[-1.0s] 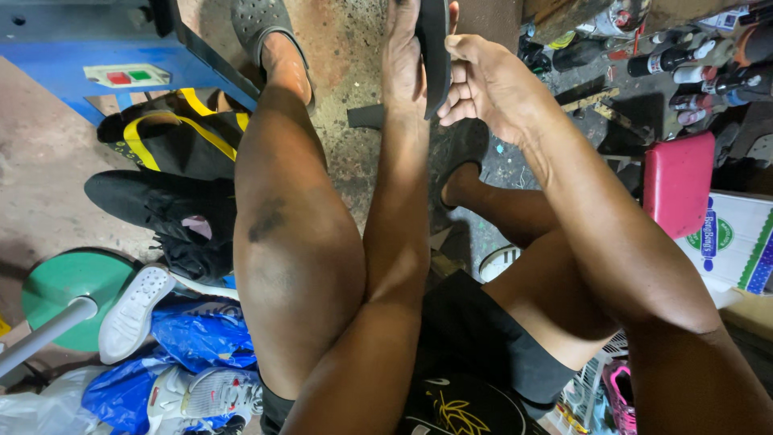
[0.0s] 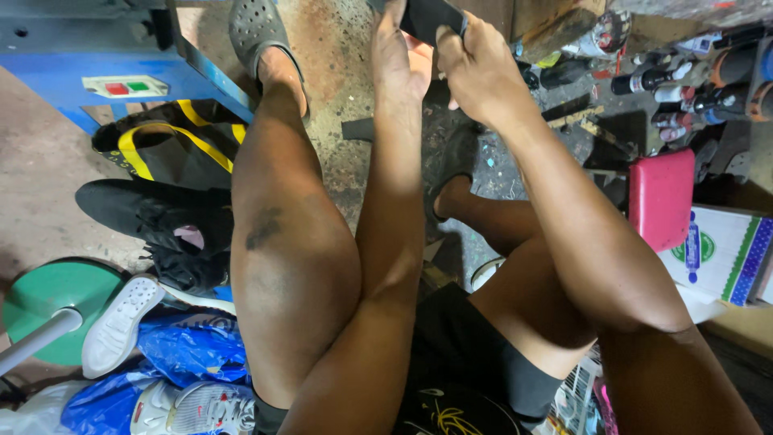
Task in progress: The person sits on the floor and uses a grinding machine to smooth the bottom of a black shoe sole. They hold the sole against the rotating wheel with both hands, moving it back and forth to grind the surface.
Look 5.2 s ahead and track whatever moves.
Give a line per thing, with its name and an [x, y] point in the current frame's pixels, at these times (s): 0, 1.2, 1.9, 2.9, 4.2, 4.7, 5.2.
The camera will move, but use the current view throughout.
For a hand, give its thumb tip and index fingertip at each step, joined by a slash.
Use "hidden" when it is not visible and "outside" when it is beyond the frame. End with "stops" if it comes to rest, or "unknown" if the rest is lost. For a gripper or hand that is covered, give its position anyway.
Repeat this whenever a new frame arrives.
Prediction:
black shoe sole: [428, 17] [431, 8] [424, 36] [432, 36] [431, 36] [433, 51] [426, 57]
left hand: outside outside outside outside outside outside [414, 4]/[434, 3]
right hand: [443, 32]/[443, 47] [444, 20]/[438, 21] [428, 26]/[423, 61] [439, 12]/[430, 40] [443, 15]/[426, 43] [451, 39]/[427, 72] [446, 61]/[420, 89]

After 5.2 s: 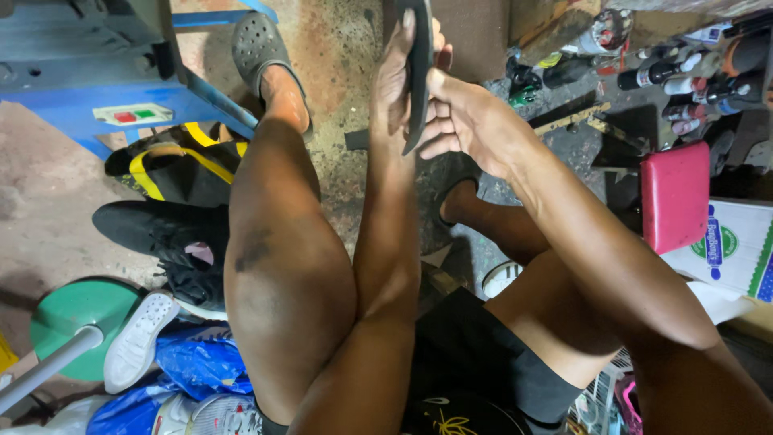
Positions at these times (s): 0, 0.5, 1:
black shoe sole: [418, 70] [415, 58] [420, 44]
left hand: [403, 20]/[423, 17] [390, 1]/[421, 10] outside
right hand: [437, 73]/[414, 101] [423, 42]/[413, 87] [424, 8]/[415, 53]

